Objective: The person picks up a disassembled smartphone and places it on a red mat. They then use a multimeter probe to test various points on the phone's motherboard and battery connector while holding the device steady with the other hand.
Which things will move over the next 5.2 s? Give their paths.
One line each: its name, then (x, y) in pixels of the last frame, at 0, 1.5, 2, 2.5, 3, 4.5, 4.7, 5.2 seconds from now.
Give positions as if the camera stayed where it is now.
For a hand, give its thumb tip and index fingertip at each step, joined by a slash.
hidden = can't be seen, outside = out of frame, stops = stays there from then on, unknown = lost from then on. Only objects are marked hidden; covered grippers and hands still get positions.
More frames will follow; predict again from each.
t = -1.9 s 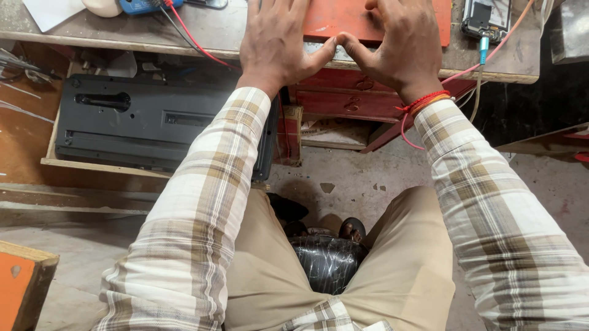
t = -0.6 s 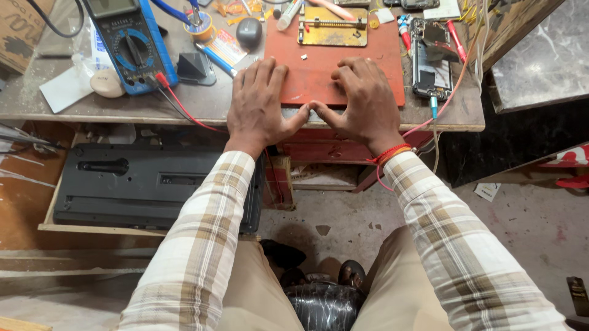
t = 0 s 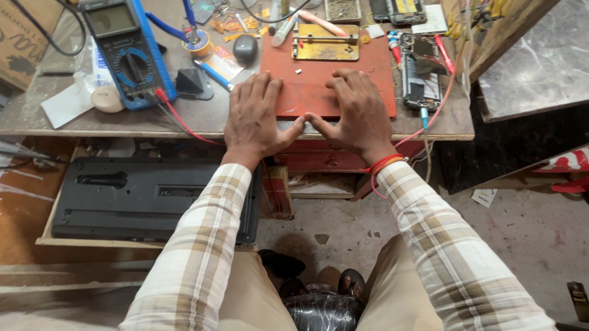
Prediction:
left hand: (305, 120)/(277, 80) (303, 112)/(270, 71) (305, 112)/(273, 73) unknown
right hand: (307, 113)/(331, 84) (326, 112)/(361, 71) (326, 116)/(357, 77) (334, 114)/(366, 78) (332, 114)/(362, 81) (337, 116)/(365, 85) (338, 118)/(366, 88) (340, 117)/(370, 81)

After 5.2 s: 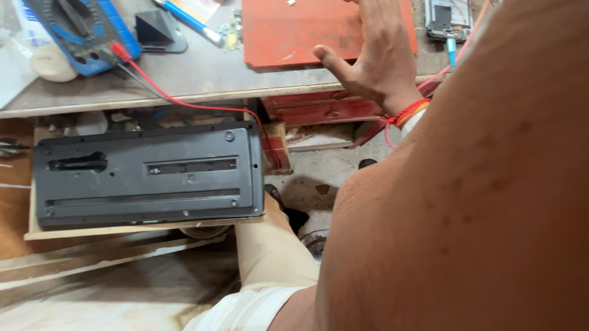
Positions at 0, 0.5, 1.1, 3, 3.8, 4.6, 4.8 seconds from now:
left hand: (523, 125)/(500, 84) (510, 121)/(483, 78) (529, 119)/(495, 71) (518, 160)/(475, 87) (488, 141)/(448, 73) (494, 135)/(447, 64) (495, 139)/(448, 66)

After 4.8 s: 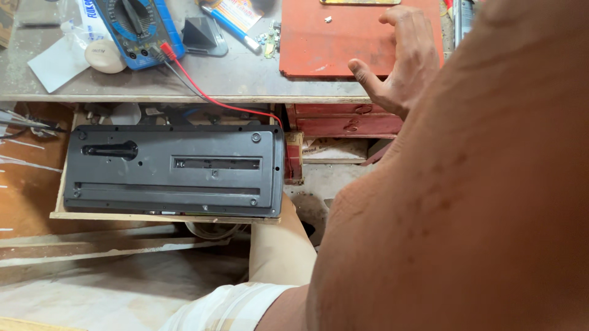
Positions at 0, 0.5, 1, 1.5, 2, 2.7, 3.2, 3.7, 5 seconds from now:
left hand: (531, 172)/(485, 100) (536, 169)/(488, 91) (385, 99)/(352, 29) (331, 56)/(315, 17) (320, 49)/(299, 43) (313, 50)/(284, 78) (309, 42)/(285, 69) stops
right hand: (357, 63)/(385, 23) (354, 61)/(386, 23) (349, 64)/(379, 25) (358, 56)/(383, 16) (368, 58)/(380, 52) (383, 52)/(402, 79) (368, 58)/(387, 81) (368, 57)/(388, 82) (363, 44)/(385, 62)

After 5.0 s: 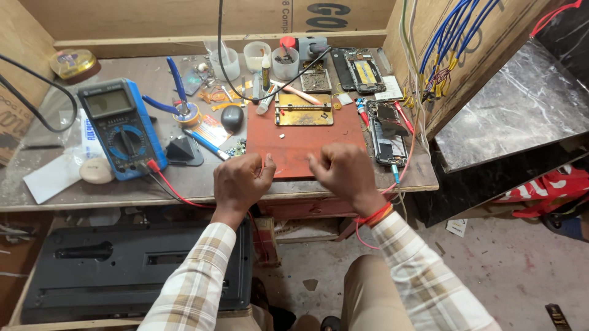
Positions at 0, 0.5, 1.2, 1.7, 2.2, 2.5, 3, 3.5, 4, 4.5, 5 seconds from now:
disassembled smartphone with yellow tape strips: (364, 71) (364, 71) (355, 63) (350, 55) (349, 63) (351, 64) (348, 65) (338, 71) (337, 118) (344, 122) (344, 126)
right hand: (311, 155)/(329, 166) (350, 68)/(374, 57) (354, 83)/(376, 73) (348, 77)/(372, 68) (348, 78)/(373, 71) (347, 84)/(373, 76) (346, 85)/(372, 77) (355, 57)/(357, 64) (379, 131)/(334, 119) (385, 144)/(336, 135) (386, 150)/(336, 143)

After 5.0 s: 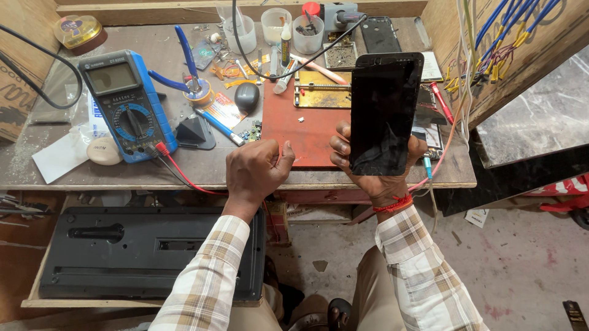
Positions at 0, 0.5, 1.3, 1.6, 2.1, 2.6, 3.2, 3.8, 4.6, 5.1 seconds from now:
disassembled smartphone with yellow tape strips: (384, 114) (364, 118) (314, 150) (318, 150) (317, 152) (324, 149) (322, 148) stops
red precision screwdriver: (442, 103) (442, 103) (442, 103) (442, 103) (442, 103) hidden hidden hidden (379, 124) (369, 124)
left hand: (288, 143)/(269, 164) (295, 159)/(270, 141) (299, 176)/(280, 103) (296, 176)/(284, 104) (298, 176)/(287, 107) (300, 174)/(288, 106) (300, 174)/(288, 108) (301, 173)/(286, 107) (300, 171)/(284, 105) (298, 171)/(280, 102)
right hand: (423, 140)/(364, 129) (399, 155)/(348, 116) (337, 169)/(320, 114) (339, 172)/(327, 113) (338, 171)/(325, 119) (393, 89)/(397, 80) (432, 79)/(435, 73) (431, 84)/(438, 69) (380, 127)/(373, 117) (372, 129)/(367, 115)

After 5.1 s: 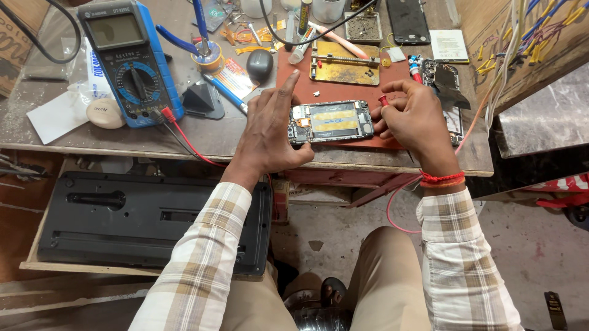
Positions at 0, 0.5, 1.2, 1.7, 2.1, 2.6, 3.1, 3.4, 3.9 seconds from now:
red precision screwdriver: (384, 103) (394, 87) (404, 86) (407, 95) (393, 108) (403, 107) (408, 112) (407, 111) (402, 110)
left hand: (307, 147)/(295, 71) (307, 145)/(293, 70) (314, 149)/(296, 73) (314, 148)/(298, 74) (315, 147)/(309, 112) (317, 146)/(310, 115) (320, 149)/(307, 92) stops
right hand: (388, 108)/(383, 92) (396, 93)/(391, 73) (438, 59)/(408, 67) (432, 80)/(405, 91) (402, 93)/(398, 83) (412, 99)/(425, 89) (416, 107)/(428, 98) (415, 107)/(426, 96) (408, 107)/(420, 92)

